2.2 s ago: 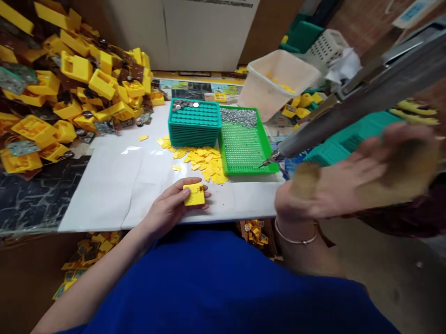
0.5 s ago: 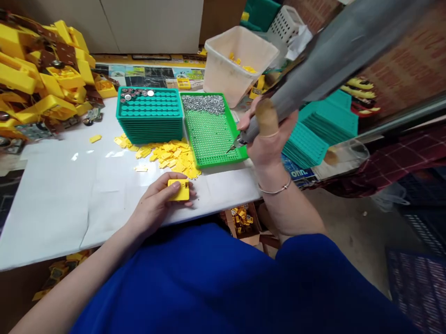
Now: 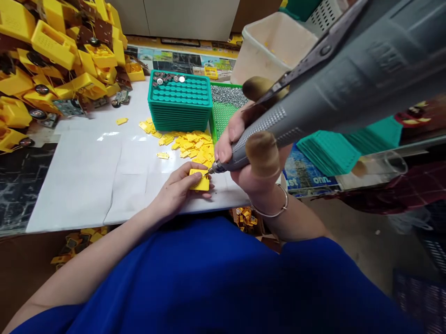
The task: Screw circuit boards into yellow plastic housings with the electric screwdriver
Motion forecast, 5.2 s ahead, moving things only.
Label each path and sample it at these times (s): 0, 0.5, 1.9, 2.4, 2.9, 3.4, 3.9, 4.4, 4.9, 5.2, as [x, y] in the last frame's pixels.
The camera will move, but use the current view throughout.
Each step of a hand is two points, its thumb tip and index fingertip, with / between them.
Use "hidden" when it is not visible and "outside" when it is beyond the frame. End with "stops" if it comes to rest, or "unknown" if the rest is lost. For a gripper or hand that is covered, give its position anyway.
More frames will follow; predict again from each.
gray electric screwdriver: [341, 93] hidden [314, 81] stops
yellow plastic housing: hidden hidden [69, 76] [98, 122] [103, 130] [120, 201] [113, 204] [145, 200] [157, 186] [148, 188]
small circuit board: hidden hidden hidden hidden hidden [104, 173] [105, 182] [144, 180] [154, 168] [151, 170]
round black wired buzzer: hidden hidden hidden hidden hidden [111, 160] [146, 167] [180, 181] [176, 186] [174, 185]
left hand: [206, 174]/[206, 171] [206, 175]/[207, 172] [74, 96]/[82, 80] [99, 142]/[84, 111] [106, 138]/[101, 129] [110, 216]/[119, 210] [118, 213]/[108, 205] [146, 210]/[141, 186] [161, 196]/[154, 179] [153, 198]/[144, 182]

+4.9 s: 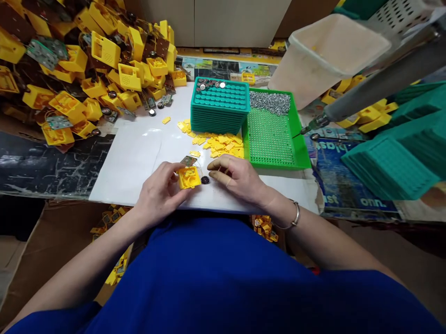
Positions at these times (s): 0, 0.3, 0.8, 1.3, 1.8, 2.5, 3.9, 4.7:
yellow plastic housing: [190, 177] [182, 178] [181, 179] [189, 179] [192, 178] [193, 191] [192, 176] [196, 177]
small circuit board: [189, 161] [186, 163] [187, 164] [191, 163] [203, 163] hidden [196, 201] [199, 185]
round black wired buzzer: [205, 180] [202, 180] [201, 180] [196, 180] [195, 186] [193, 197] [198, 182] hidden
left hand: [191, 187]/[188, 170] [185, 188]/[178, 172] [184, 188]/[179, 171] [191, 190]/[189, 170] [203, 187]/[194, 170] [198, 200]/[201, 178] [202, 181]/[193, 168] [203, 180]/[205, 169]
right hand: [210, 173]/[207, 174] [203, 177]/[204, 176] [205, 181]/[203, 178] [200, 180]/[194, 178] [199, 183]/[199, 183] [215, 180]/[199, 175] [207, 206]/[198, 201] [206, 184]/[198, 177]

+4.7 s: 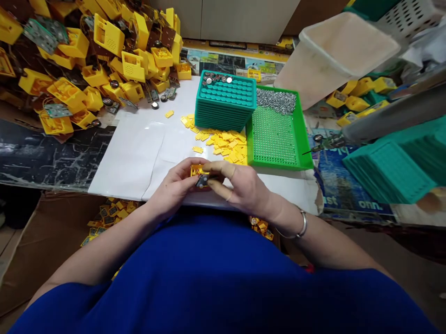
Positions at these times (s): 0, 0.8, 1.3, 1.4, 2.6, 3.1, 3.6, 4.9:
small circuit board: [203, 181] [204, 188] [199, 175] [200, 172] [205, 172] [198, 187] [198, 185] [196, 175]
left hand: [207, 176]/[209, 165] [204, 177]/[206, 160] [200, 172]/[206, 160] [197, 171]/[206, 159] [204, 176]/[204, 155] [202, 177]/[205, 159] [204, 176]/[205, 163] [194, 177]/[202, 158]
right hand: [210, 180]/[202, 173] [216, 193]/[208, 193] [204, 176]/[195, 169] [204, 172]/[194, 165] [211, 174]/[210, 169] [210, 193]/[199, 193] [208, 188]/[198, 183] [196, 171]/[193, 171]

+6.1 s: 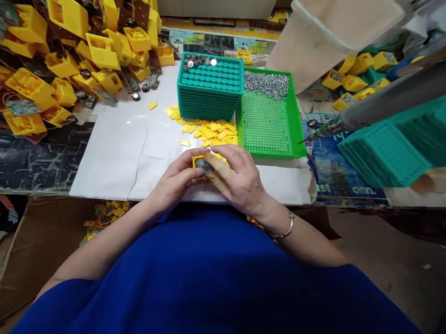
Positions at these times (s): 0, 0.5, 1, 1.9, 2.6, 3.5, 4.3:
gray electric screwdriver: [401, 95] [401, 95] [401, 95] [401, 95] [401, 95] [401, 95] outside
yellow plastic housing: [203, 167] [195, 163] [192, 165] [189, 166] [189, 169] [196, 171] [220, 168]
small circuit board: [203, 167] [210, 161] [206, 165] [193, 185] [190, 168] [196, 171] [221, 168]
left hand: [205, 170]/[209, 154] [207, 169]/[204, 153] [201, 167]/[199, 153] [197, 174]/[198, 156] [186, 170]/[195, 156] [194, 172]/[201, 158] [222, 166]/[227, 157]
right hand: [208, 173]/[200, 158] [208, 163]/[219, 162] [206, 170]/[217, 166] [201, 186]/[196, 185] [192, 167]/[188, 167] outside [343, 79]/[321, 97]

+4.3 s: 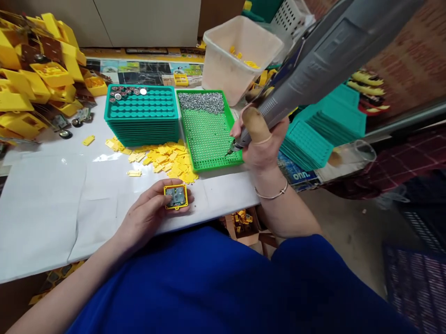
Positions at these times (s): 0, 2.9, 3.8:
gray electric screwdriver: [328, 58] [300, 53] [300, 53]
yellow plastic housing: [176, 197] [144, 202] [120, 206]
left hand: [176, 195]/[181, 183] [152, 199]/[151, 186] [128, 219]/[123, 190]
right hand: [243, 109]/[238, 120] [198, 147]/[190, 125] [124, 106]/[119, 109]

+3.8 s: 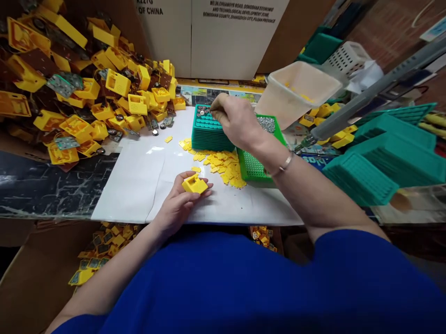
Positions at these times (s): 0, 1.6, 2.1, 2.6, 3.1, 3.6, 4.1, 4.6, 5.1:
yellow plastic housing: [194, 185] [195, 181] [193, 185] [190, 182] [189, 185] [190, 188] [190, 192] [183, 193] [194, 192]
silver button batteries: [209, 111] [192, 181] [191, 181] [190, 182] hidden hidden [190, 186] [181, 187] hidden
small yellow battery cover: [196, 169] [196, 169] [196, 169] [196, 169] [196, 169] [196, 169] [196, 169] [199, 177] [204, 188]
right hand: [211, 115]/[206, 116] [201, 152]/[202, 155] [193, 186]/[196, 184] [193, 181]/[192, 183] [192, 184]/[193, 186] [192, 182]/[192, 184] [200, 167]/[203, 170] [197, 169]/[191, 171] [208, 190]/[204, 191]

